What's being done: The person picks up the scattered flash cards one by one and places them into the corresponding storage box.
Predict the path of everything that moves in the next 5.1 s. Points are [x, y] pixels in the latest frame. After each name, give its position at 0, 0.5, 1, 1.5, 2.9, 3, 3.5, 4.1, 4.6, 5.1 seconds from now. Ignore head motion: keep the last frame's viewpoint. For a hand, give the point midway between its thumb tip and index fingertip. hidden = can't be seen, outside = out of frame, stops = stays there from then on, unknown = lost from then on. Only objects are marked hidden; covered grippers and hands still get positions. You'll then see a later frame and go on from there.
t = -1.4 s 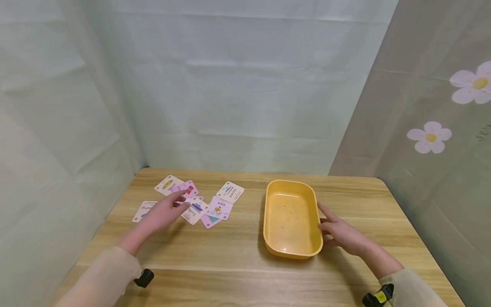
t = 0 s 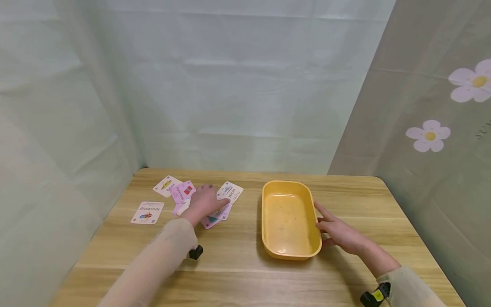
white yacht flash card: [230, 193] [230, 193] [231, 191] [230, 191] [232, 190] [232, 189] [235, 184] [250, 182] [273, 188] [289, 199]
left hand: [214, 196] [216, 197] [218, 198] [218, 197] [215, 183] [215, 183] [217, 177] [233, 176] [255, 180] [274, 189]

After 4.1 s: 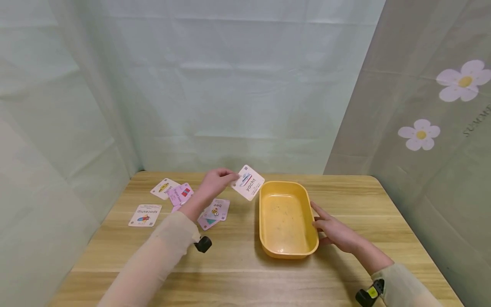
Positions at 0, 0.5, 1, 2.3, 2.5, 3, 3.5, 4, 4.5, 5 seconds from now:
white yacht flash card: [248, 182] [270, 187] [286, 198] [293, 221] stops
left hand: [230, 177] [253, 180] [271, 189] [281, 211] [281, 212] [287, 205] [291, 192] [290, 189] [264, 177] [236, 174]

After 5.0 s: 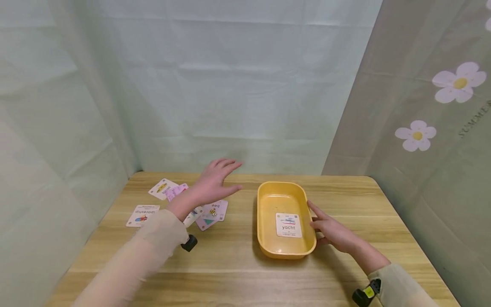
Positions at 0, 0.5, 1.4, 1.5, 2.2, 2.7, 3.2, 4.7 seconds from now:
left hand: [234, 175] [210, 177] [207, 202] [210, 204] [216, 209] [217, 210] [217, 209] [214, 198]

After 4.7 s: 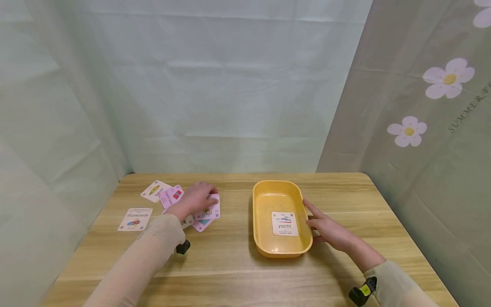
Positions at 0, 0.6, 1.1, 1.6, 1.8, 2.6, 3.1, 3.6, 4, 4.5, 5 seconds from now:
pink bee flash card: [210, 207] [209, 206] [212, 200] [214, 195] [216, 194] [225, 192] [235, 193] [252, 199] [266, 205] [277, 215] [279, 226]
left hand: [209, 199] [206, 192] [204, 184] [205, 180] [206, 179] [215, 177] [224, 178] [241, 184] [257, 191] [271, 200] [277, 212]

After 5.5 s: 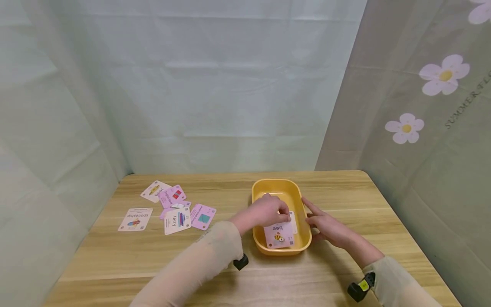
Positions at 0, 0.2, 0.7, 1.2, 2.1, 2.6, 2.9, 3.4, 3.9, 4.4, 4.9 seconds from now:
left hand: [281, 221] [283, 224] [285, 228] [286, 223] [278, 204] [259, 202] [247, 199] [231, 195] [202, 190] [182, 198] [178, 214]

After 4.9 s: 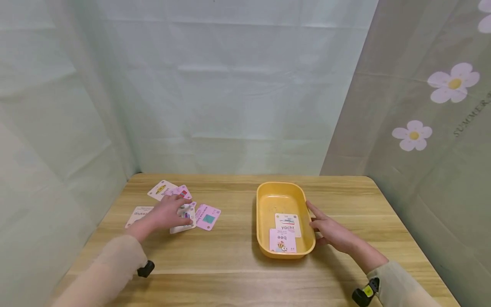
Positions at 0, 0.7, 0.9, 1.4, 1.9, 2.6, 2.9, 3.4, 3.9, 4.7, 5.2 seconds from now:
left hand: [183, 213] [185, 216] [185, 216] [186, 216] [186, 216] [184, 217] [183, 216] [179, 213] [174, 212] [176, 205] [184, 201]

